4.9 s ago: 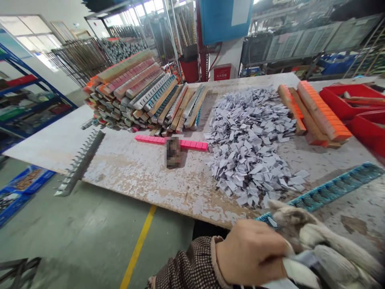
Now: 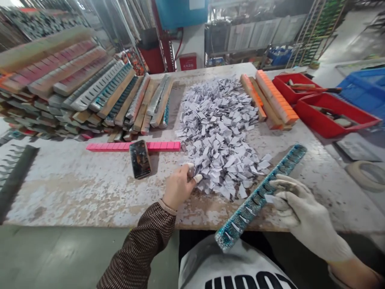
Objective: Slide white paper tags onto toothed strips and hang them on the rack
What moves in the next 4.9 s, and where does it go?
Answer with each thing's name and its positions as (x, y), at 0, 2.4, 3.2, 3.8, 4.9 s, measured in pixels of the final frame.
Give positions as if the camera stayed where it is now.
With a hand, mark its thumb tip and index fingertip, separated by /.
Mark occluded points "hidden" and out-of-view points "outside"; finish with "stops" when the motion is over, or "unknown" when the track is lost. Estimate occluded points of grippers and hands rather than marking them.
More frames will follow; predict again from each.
teal toothed strip: (260, 196) (263, 200) (260, 198) (259, 198) (255, 203)
white paper tag: hidden (261, 236) (264, 196) (260, 196) hidden
left hand: (194, 175)/(192, 169) (267, 243)/(240, 250) (208, 192)/(205, 185) (209, 188)/(209, 184) (250, 243)/(224, 247)
right hand: (277, 197)/(273, 201) (278, 233)/(262, 215) (264, 190)/(262, 192) (261, 190)/(257, 193) (247, 211)/(235, 193)

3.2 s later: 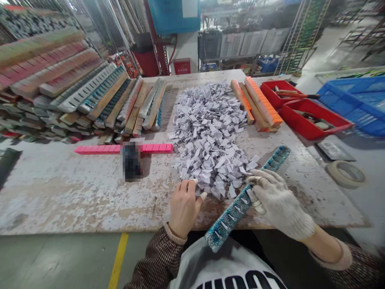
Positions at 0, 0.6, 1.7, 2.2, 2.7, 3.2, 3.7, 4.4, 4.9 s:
teal toothed strip: (247, 197) (247, 198) (241, 202) (241, 202) (237, 208) (237, 206) (237, 206) (237, 209) (236, 206)
white paper tag: hidden hidden (227, 230) (243, 234) (255, 196) (246, 197) (244, 197) hidden hidden
white paper tag: hidden hidden hidden hidden hidden (198, 188) (199, 192) (212, 199) (229, 218)
left hand: (200, 193)/(197, 186) (201, 189)/(201, 185) (234, 239)/(212, 245) (248, 245)/(224, 254) (209, 198)/(203, 190) (194, 194)/(199, 191) (199, 197)/(198, 190) (213, 203)/(212, 198) (228, 220)/(208, 232)
right hand: (252, 189)/(250, 191) (249, 190)/(246, 193) (234, 210)/(224, 193) unknown

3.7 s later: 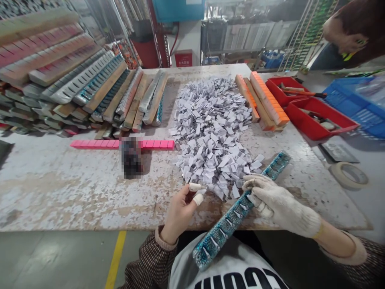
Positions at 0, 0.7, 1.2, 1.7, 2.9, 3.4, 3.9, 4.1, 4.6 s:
white paper tag: (202, 191) (217, 200) (235, 221) (249, 229) (254, 196) hidden hidden hidden hidden
white paper tag: hidden hidden hidden hidden (218, 194) (241, 222) (273, 267) (252, 233) hidden
left hand: (202, 196)/(201, 189) (218, 205)/(216, 198) (234, 223)/(213, 235) (245, 230)/(225, 243) (212, 198)/(213, 199) (242, 224)/(225, 232) (286, 288)/(242, 277) (255, 233)/(232, 246) (219, 197)/(219, 188)
right hand: (253, 192)/(247, 195) (245, 199)/(249, 198) (244, 200)/(232, 188) (261, 214)/(248, 197) (254, 192)/(257, 194) (249, 203)/(238, 185) unknown

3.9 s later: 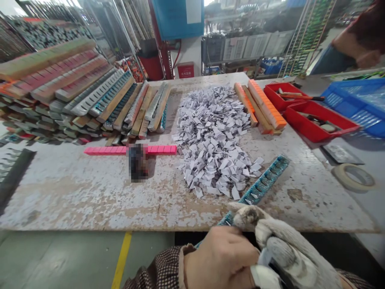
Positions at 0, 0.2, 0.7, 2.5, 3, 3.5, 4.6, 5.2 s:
teal toothed strip: (240, 208) (240, 208) hidden (240, 210) (240, 210) (241, 209) (234, 221) (235, 226)
white paper tag: (264, 257) (247, 229) hidden hidden hidden hidden hidden hidden
white paper tag: hidden hidden hidden (249, 242) (249, 234) (273, 186) (258, 191) hidden
left hand: (272, 273)/(237, 268) (249, 228)/(229, 242) (219, 198)/(219, 190) (256, 259)/(231, 263) (254, 243)/(236, 256) (224, 194)/(227, 189) (211, 196)/(209, 192) (219, 198)/(223, 194)

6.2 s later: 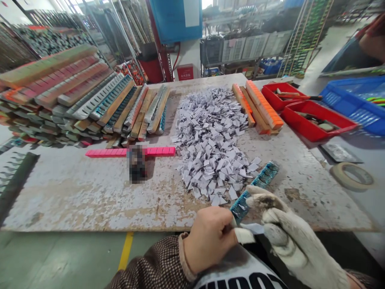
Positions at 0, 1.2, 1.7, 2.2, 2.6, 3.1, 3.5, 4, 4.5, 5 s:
white paper tag: (254, 229) (260, 184) (259, 184) (261, 186) (262, 189) (260, 188) (261, 187) (261, 187) hidden hidden
white paper tag: hidden hidden hidden hidden hidden hidden hidden hidden (229, 192) (232, 207)
left hand: (254, 233)/(229, 244) (224, 242)/(228, 223) (220, 245)/(228, 228) (221, 244)/(228, 229) (224, 244)/(231, 227) (221, 241)/(228, 227) (222, 239)/(227, 227) (217, 215)/(213, 207) (217, 199)/(221, 201) (235, 210)/(217, 225)
right hand: (264, 212)/(252, 195) (266, 182)/(258, 181) (258, 179)/(253, 179) (265, 183)/(266, 186) (262, 183)/(259, 185) (260, 185)/(259, 186) (262, 184)/(259, 185) (262, 183)/(261, 188) (242, 187)/(245, 188) (239, 188)/(231, 179)

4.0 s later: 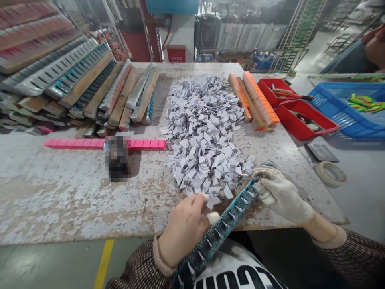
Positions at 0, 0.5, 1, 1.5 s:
teal toothed strip: (224, 225) (229, 224) (232, 232) (232, 232)
white paper tag: hidden (227, 194) (234, 214) (248, 239)
left hand: (212, 217)/(208, 209) (213, 201)/(217, 204) (238, 218)/(216, 234) (253, 241)/(230, 255)
right hand: (259, 183)/(257, 188) (242, 189)/(244, 190) (243, 194)/(232, 181) (264, 215)/(250, 197)

